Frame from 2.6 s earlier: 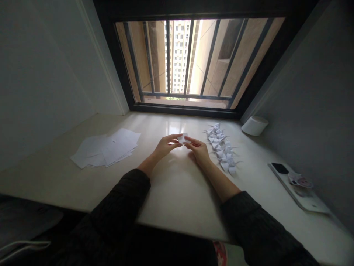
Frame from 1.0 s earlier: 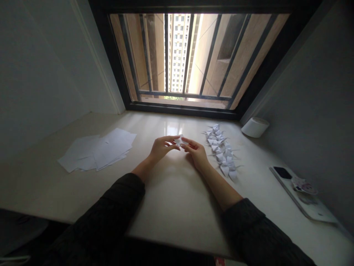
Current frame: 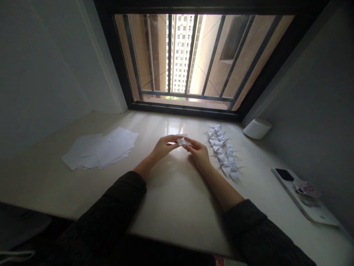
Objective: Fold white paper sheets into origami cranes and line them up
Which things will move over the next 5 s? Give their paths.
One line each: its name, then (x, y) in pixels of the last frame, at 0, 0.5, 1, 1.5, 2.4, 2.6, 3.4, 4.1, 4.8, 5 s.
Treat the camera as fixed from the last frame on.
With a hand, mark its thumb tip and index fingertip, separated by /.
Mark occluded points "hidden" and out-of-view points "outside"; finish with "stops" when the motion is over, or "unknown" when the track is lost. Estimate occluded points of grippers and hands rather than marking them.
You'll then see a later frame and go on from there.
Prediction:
left hand: (182, 145)/(183, 137) (181, 144)/(182, 139) (178, 143)/(178, 140) (181, 141)/(179, 140) (180, 140)/(178, 140) (180, 140)/(178, 140) (180, 140)/(177, 141) (180, 140)/(172, 139) stops

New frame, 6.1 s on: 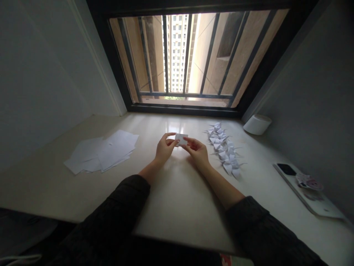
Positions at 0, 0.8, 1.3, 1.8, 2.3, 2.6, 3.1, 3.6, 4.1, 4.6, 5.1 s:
left hand: (181, 140)/(176, 135) (180, 140)/(178, 133) (183, 142)/(183, 138) (181, 141)/(181, 137) (181, 141)/(181, 137) (181, 141)/(181, 137) (182, 141)/(177, 139) (184, 144)/(183, 145) stops
right hand: (182, 145)/(184, 139) (184, 144)/(183, 145) (187, 142)/(186, 141) (188, 141)/(187, 141) (188, 141)/(188, 141) (188, 141)/(189, 140) (188, 141)/(197, 146) (188, 142)/(199, 148) (191, 141)/(200, 147) (191, 140)/(196, 143) (186, 144)/(195, 139)

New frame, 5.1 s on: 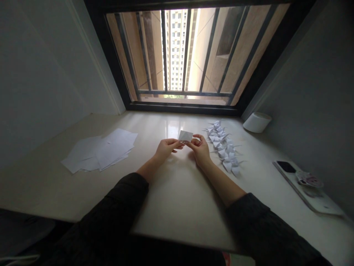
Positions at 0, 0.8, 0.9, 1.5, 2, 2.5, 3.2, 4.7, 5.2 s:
left hand: (183, 141)/(183, 144) (182, 143)/(182, 143) (183, 144)/(182, 143) (182, 143)/(182, 138) (182, 142)/(182, 138) (181, 140)/(181, 136) (181, 139)/(180, 134) stops
right hand: (186, 142)/(194, 137) (188, 140)/(192, 133) (188, 141)/(190, 135) (187, 144)/(187, 141) (185, 145)/(186, 141) (186, 141)/(187, 138) (187, 140)/(188, 138) (188, 140)/(196, 142) (185, 142)/(193, 141)

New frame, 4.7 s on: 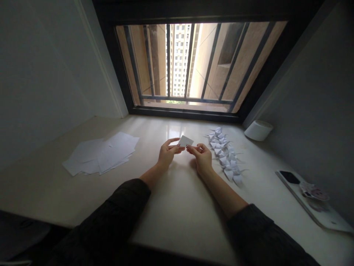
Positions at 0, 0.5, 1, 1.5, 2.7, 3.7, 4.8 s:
left hand: (182, 144)/(180, 140) (184, 144)/(181, 139) (182, 144)/(180, 139) (183, 147)/(182, 147) (185, 147)/(185, 142) (182, 143)/(180, 144) (182, 142)/(180, 143)
right hand: (189, 146)/(197, 148) (187, 148)/(195, 147) (189, 147)/(194, 148) (187, 149)/(186, 147) stops

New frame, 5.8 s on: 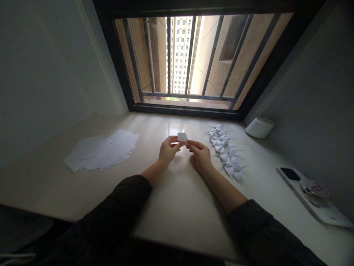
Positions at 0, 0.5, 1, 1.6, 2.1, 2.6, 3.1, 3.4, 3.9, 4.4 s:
left hand: (185, 143)/(180, 138) (182, 140)/(182, 144) (184, 142)/(184, 143) (182, 140)/(181, 144) (180, 138)/(181, 142) (179, 138)/(183, 141) (180, 139)/(183, 142) (179, 138)/(182, 142) (178, 138)/(182, 142) (176, 137)/(179, 140)

